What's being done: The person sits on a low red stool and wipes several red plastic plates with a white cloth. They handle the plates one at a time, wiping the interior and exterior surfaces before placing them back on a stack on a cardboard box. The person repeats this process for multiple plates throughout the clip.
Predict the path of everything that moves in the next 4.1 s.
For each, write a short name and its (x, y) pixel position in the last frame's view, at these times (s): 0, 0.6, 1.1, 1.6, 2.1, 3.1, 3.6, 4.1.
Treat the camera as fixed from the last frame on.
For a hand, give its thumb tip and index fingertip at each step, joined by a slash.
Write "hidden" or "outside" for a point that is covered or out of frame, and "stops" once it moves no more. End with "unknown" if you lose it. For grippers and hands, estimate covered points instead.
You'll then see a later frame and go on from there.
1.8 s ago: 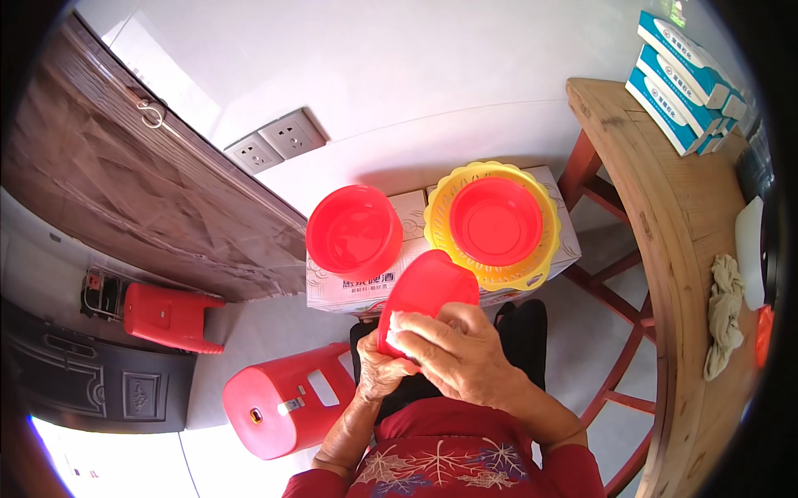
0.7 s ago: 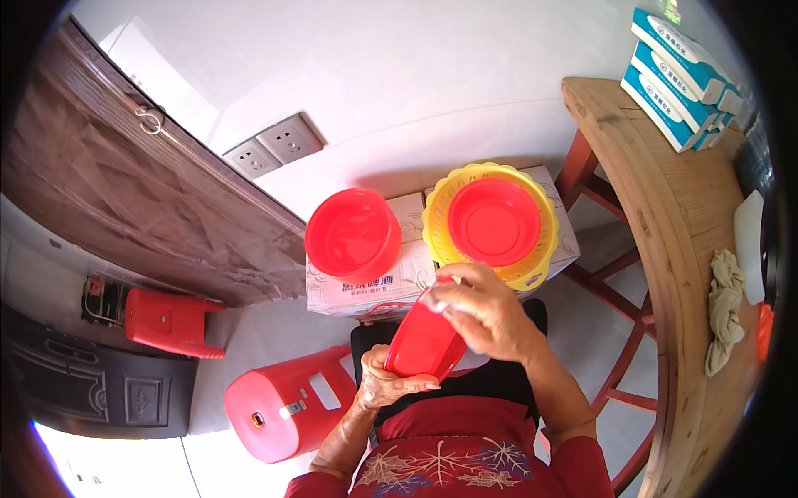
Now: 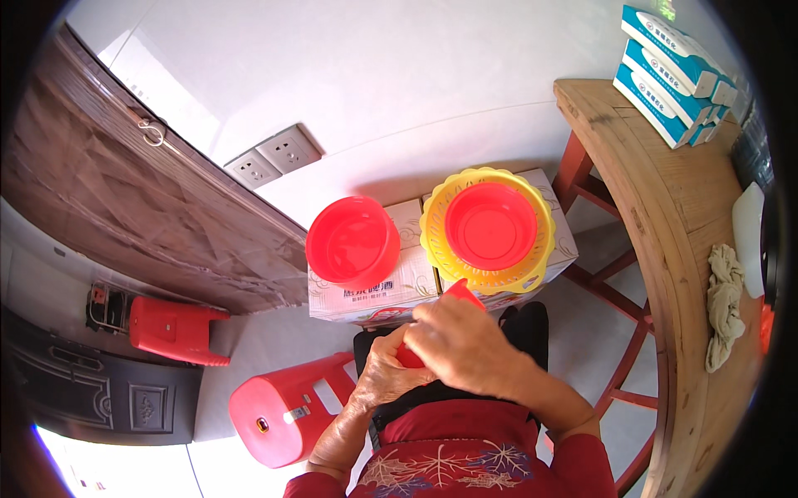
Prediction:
red plastic bowl: (439, 324) (429, 328) (416, 332) (425, 326) (421, 325) (415, 334) (405, 327) (402, 301)
white cloth: (472, 292) (461, 289) (421, 306) (455, 288) (415, 293) (442, 291) (401, 295) (364, 329)
left hand: (445, 368)/(430, 332) (443, 370)/(422, 340) (436, 375)/(411, 339) (437, 371)/(415, 330) (381, 318)/(408, 316) (402, 345)/(417, 338) (423, 361)/(414, 333) (418, 356)/(406, 326)
right hand: (423, 346)/(418, 335) (449, 289)/(451, 277) (439, 324)/(427, 301) (454, 292)/(448, 271) (433, 315)/(418, 286) (435, 292)/(421, 288) (404, 300)/(390, 292) (383, 350)/(358, 331)

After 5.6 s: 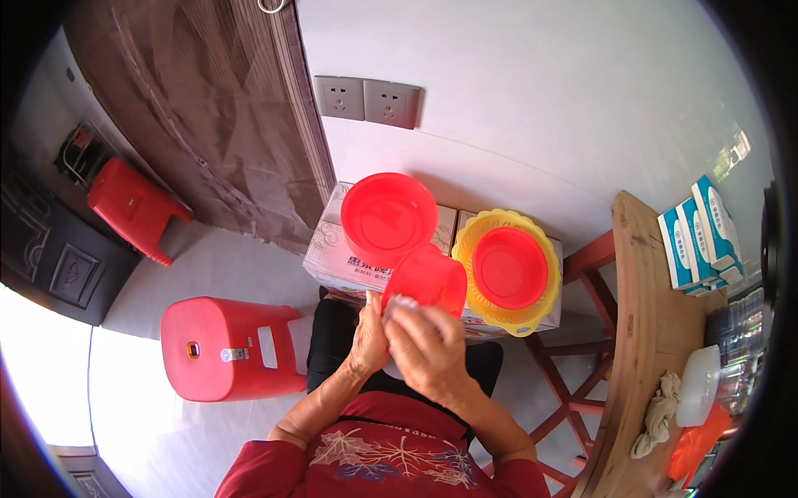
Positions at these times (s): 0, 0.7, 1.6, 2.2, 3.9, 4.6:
red plastic bowl: (425, 286) (417, 308) (425, 310) (441, 289) (433, 306) (443, 308)
white cloth: (400, 308) (477, 323) (434, 276) (486, 312) (443, 274) (416, 286)
left hand: (364, 290)/(404, 304) (355, 298)/(385, 283) (397, 302)/(418, 293) (397, 270)/(439, 260) (394, 303)/(398, 281) (396, 304)/(396, 276)
right hand: (397, 341)/(394, 324) (484, 298)/(471, 282) (438, 309)/(435, 274) (474, 318)/(484, 307) (444, 297)/(451, 276) (419, 314)/(420, 290)

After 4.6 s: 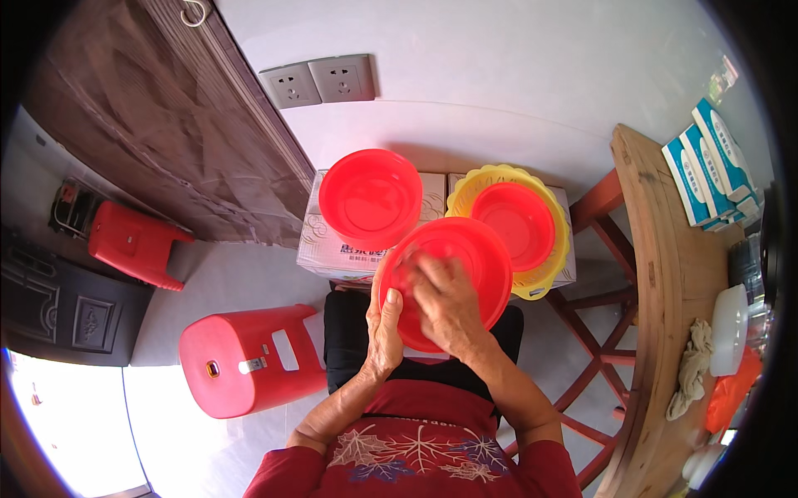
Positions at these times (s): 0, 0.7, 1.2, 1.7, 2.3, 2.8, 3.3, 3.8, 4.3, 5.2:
red plastic bowl: (444, 284) (429, 273) (443, 275) (430, 276) (422, 270) (417, 264) (424, 296) (428, 308) (442, 306) (438, 289)
white cloth: (410, 265) (431, 293) (426, 305) (417, 308) (384, 312) (403, 301) (455, 266) (440, 254) (426, 273) (399, 310)
left hand: (391, 289)/(389, 258) (381, 288)/(369, 246) (402, 285)/(366, 229) (388, 313)/(369, 266) (379, 307)/(365, 267) (396, 310)/(352, 255) (376, 290)/(378, 261) (381, 293)/(391, 268) (394, 292)/(400, 268) (357, 287)/(396, 283)
right hand: (419, 295)/(414, 269) (429, 316)/(421, 295) (430, 325)/(426, 313) (427, 342)/(417, 316) (390, 350)/(385, 320) (402, 331)/(399, 315) (464, 294)/(456, 280) (453, 272)/(449, 263) (450, 276)/(447, 262) (395, 322)/(389, 292)

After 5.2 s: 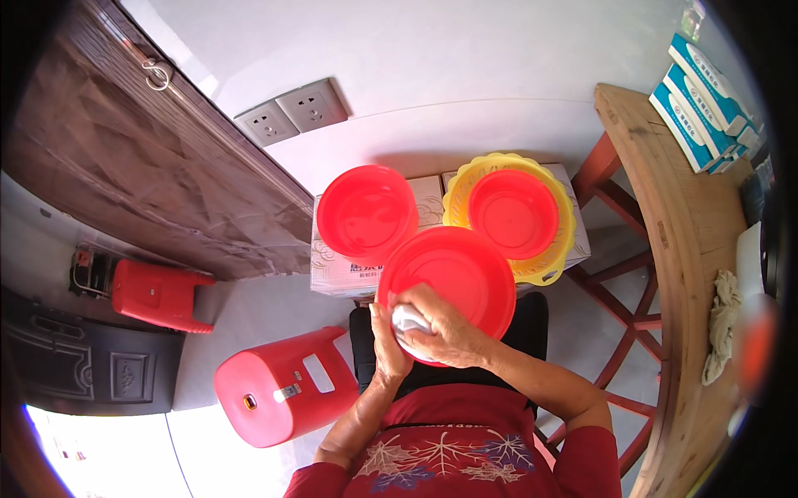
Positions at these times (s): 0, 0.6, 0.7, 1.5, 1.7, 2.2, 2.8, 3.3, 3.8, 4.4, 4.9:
red plastic bowl: (446, 293) (445, 289) (443, 285) (421, 293) (442, 292) (421, 290) (350, 209) (363, 211) stops
red plastic bowl: (514, 214) (514, 214) (514, 214) (514, 214) (514, 214) (514, 214) (514, 214) (514, 214) (514, 214) (509, 209) (502, 194)
white cloth: (409, 320) (394, 287) (393, 311) (419, 347) (392, 322) (433, 290) (443, 351) (459, 351) (460, 358) (484, 359) (479, 360)
left hand: (365, 305)/(405, 293) (363, 309)/(387, 280) (356, 307)/(388, 284) (347, 310)/(366, 281) (372, 310)/(380, 279) (384, 312)/(363, 273) (300, 237)/(298, 217) (322, 223)/(310, 209) (451, 251)/(455, 230) (491, 259)/(497, 253) (495, 230)/(493, 224)
right hand: (407, 332)/(396, 305) (393, 300)/(391, 273) (394, 324)/(382, 298) (423, 360)/(411, 346) (407, 327)/(395, 296) (433, 313)/(437, 283) (445, 359)/(431, 337) (462, 357)/(447, 338) (462, 362)/(448, 344) (484, 364)/(471, 344) (481, 366)/(467, 346)

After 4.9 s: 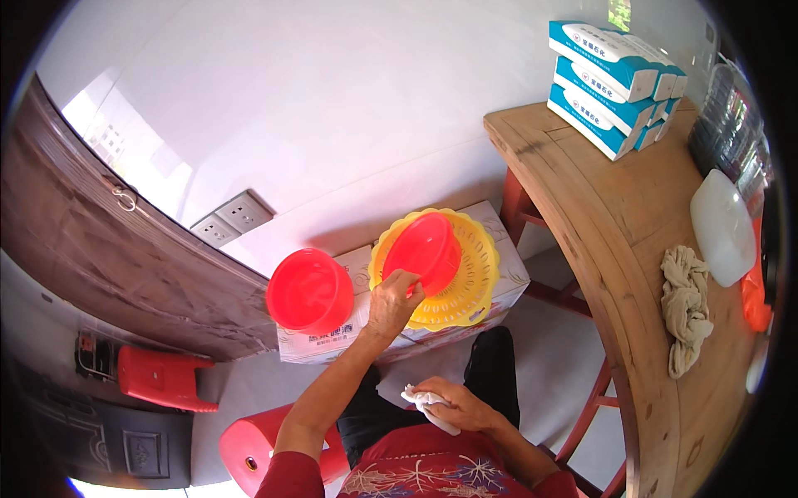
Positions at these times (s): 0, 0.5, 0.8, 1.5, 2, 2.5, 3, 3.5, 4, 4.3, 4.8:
red plastic bowl: (419, 250) (402, 253) (399, 284) (381, 327) (402, 361) (371, 341) (374, 354) (360, 352) (367, 350) (363, 355) (387, 371)
white cloth: (426, 402) (441, 371) (388, 338) (401, 351) (440, 343) (371, 372) (380, 330) (393, 300) (352, 354) (376, 341) (414, 331)
left hand: (419, 285)/(416, 280) (390, 277)/(385, 271) (385, 334)/(380, 327) (399, 359)/(392, 354) (424, 395)/(404, 378) (404, 392)/(392, 368) (403, 399)/(394, 381) (379, 394)/(364, 366) (373, 396)/(358, 357) (392, 400)/(378, 381) (406, 423)/(396, 407)
right hand: (428, 407)/(413, 391) (444, 377)/(433, 354) (389, 348)/(386, 325) (405, 354)/(401, 333) (436, 345)/(424, 330) (375, 377)/(359, 357) (379, 343)/(369, 321) (387, 321)/(383, 293) (363, 369)/(346, 349) (378, 355)/(363, 337) (404, 340)/(392, 326)

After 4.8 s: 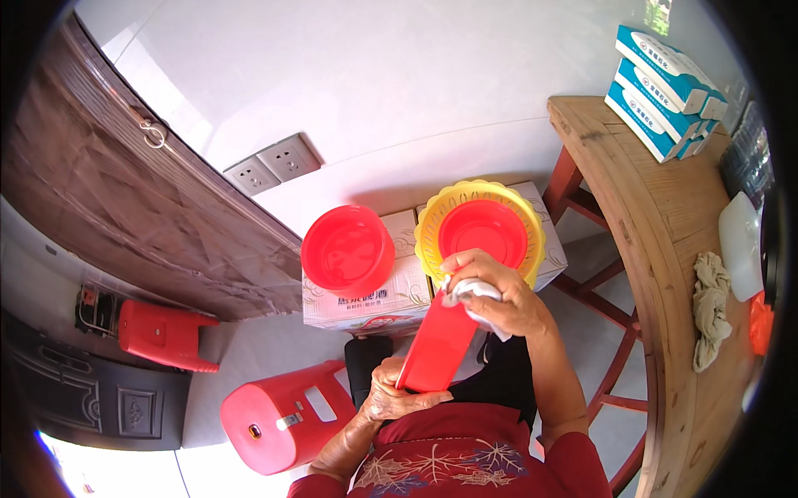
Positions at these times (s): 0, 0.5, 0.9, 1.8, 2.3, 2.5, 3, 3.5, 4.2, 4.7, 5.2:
red plastic bowl: (440, 339) (437, 331) (435, 334) (429, 335) (420, 345) (437, 340) (424, 340) (426, 333) (420, 338) (395, 313) (406, 301)
white cloth: (475, 298) (423, 349) (475, 281) (460, 279) (434, 325) (475, 283) (417, 344) (460, 285) (466, 285) (475, 328) (413, 319)
left hand: (448, 396)/(441, 379) (446, 392)/(438, 348) (448, 394)/(438, 379) (444, 391)/(434, 378) (445, 394)/(430, 381) (447, 409)/(437, 382) (438, 386)/(430, 337) (438, 385)/(426, 369) (427, 400)/(414, 364) (372, 360)/(362, 310) (386, 338)/(386, 302)
right hand: (464, 306)/(454, 290) (420, 357)/(415, 335) (459, 288)/(455, 279) (447, 290)/(444, 280) (429, 335)/(424, 316) (457, 291)/(452, 280) (418, 351)/(414, 340) (445, 292)/(445, 275) (452, 289)/(442, 271) (469, 309)/(464, 287) (417, 347)/(409, 310)

